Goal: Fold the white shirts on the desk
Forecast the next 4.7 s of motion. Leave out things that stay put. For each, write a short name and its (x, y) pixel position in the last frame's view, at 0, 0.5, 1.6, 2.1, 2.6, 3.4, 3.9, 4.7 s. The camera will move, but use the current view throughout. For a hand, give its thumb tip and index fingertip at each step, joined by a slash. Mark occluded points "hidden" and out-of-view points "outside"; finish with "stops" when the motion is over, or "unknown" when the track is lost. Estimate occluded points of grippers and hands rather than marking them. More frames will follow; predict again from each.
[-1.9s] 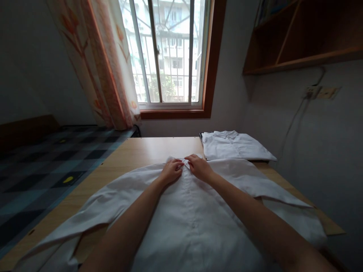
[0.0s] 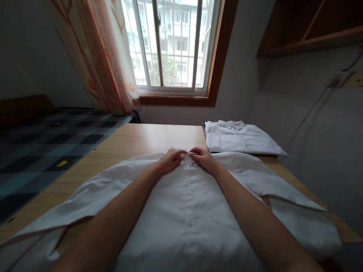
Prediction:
left hand: (183, 158)/(188, 155) (185, 160)/(186, 159) (187, 158)/(182, 161) (185, 159)/(182, 160) (177, 153)/(179, 153) (190, 178)/(184, 176) (190, 180)/(183, 179) (185, 183)/(187, 182)
right hand: (189, 156)/(189, 155) (189, 158)/(188, 156) (186, 163)/(182, 157) (185, 161)/(186, 160) (191, 151)/(196, 152) (195, 147)/(201, 150) (197, 149)/(202, 150) (200, 147)/(204, 150)

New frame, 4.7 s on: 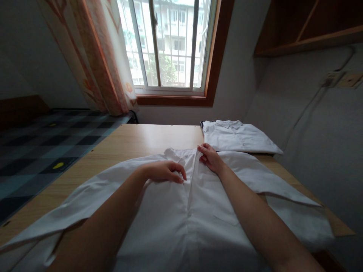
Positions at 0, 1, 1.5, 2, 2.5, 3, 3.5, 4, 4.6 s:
white long-sleeved button shirt: (189, 206) (187, 201) (198, 186) (195, 186) (188, 185) stops
left hand: (184, 183)/(186, 181) (149, 151)/(148, 150) (164, 134)/(161, 123) (182, 161)/(178, 154) (180, 160)/(182, 158) (185, 164)/(187, 160) (186, 161)/(186, 163) stops
right hand: (198, 147)/(203, 149) (234, 144)/(231, 144) (213, 131)/(216, 123) (187, 165)/(192, 163) (188, 165)/(189, 168) (190, 162)/(192, 166) (187, 162)/(190, 165) (189, 162)/(188, 163) (191, 158)/(189, 160)

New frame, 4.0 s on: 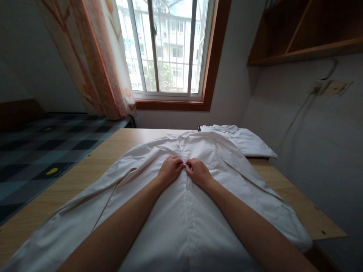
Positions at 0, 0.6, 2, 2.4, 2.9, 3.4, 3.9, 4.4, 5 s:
left hand: (183, 165)/(184, 167) (182, 163)/(183, 166) (184, 164)/(183, 169) (184, 164)/(184, 169) (183, 165)/(184, 168) (184, 165)/(185, 168) (186, 168)/(185, 168) (178, 155)/(178, 156) (182, 169)/(185, 169)
right hand: (187, 166)/(186, 168) (189, 163)/(187, 165) (186, 168)/(187, 166) (188, 168)/(187, 168) (189, 167)/(186, 170) (189, 168)/(186, 170) (189, 164)/(188, 167) (189, 154)/(189, 155) (190, 149)/(190, 150)

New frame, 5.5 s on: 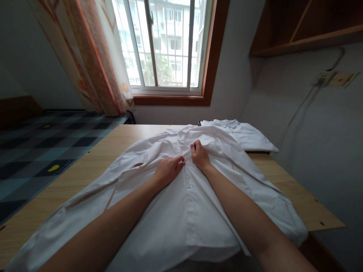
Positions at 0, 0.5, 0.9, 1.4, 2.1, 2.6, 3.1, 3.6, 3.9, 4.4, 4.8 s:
left hand: (183, 163)/(183, 162) (182, 164)/(183, 167) (184, 167)/(182, 169) (179, 165)/(176, 168) (188, 185)/(185, 186) (190, 184)/(186, 185) (189, 181)/(187, 186) (185, 181)/(181, 185) (183, 184)/(180, 188) (182, 186)/(181, 190) (184, 181)/(180, 185)
right hand: (193, 146)/(192, 146) (189, 148)/(190, 149) (190, 150)/(192, 151) (192, 147)/(194, 149) (201, 141)/(199, 142) (202, 141)/(199, 142) (199, 142)/(199, 143) (197, 142)/(198, 144) (196, 143)/(197, 145) (194, 143)/(195, 145) (197, 142)/(197, 143)

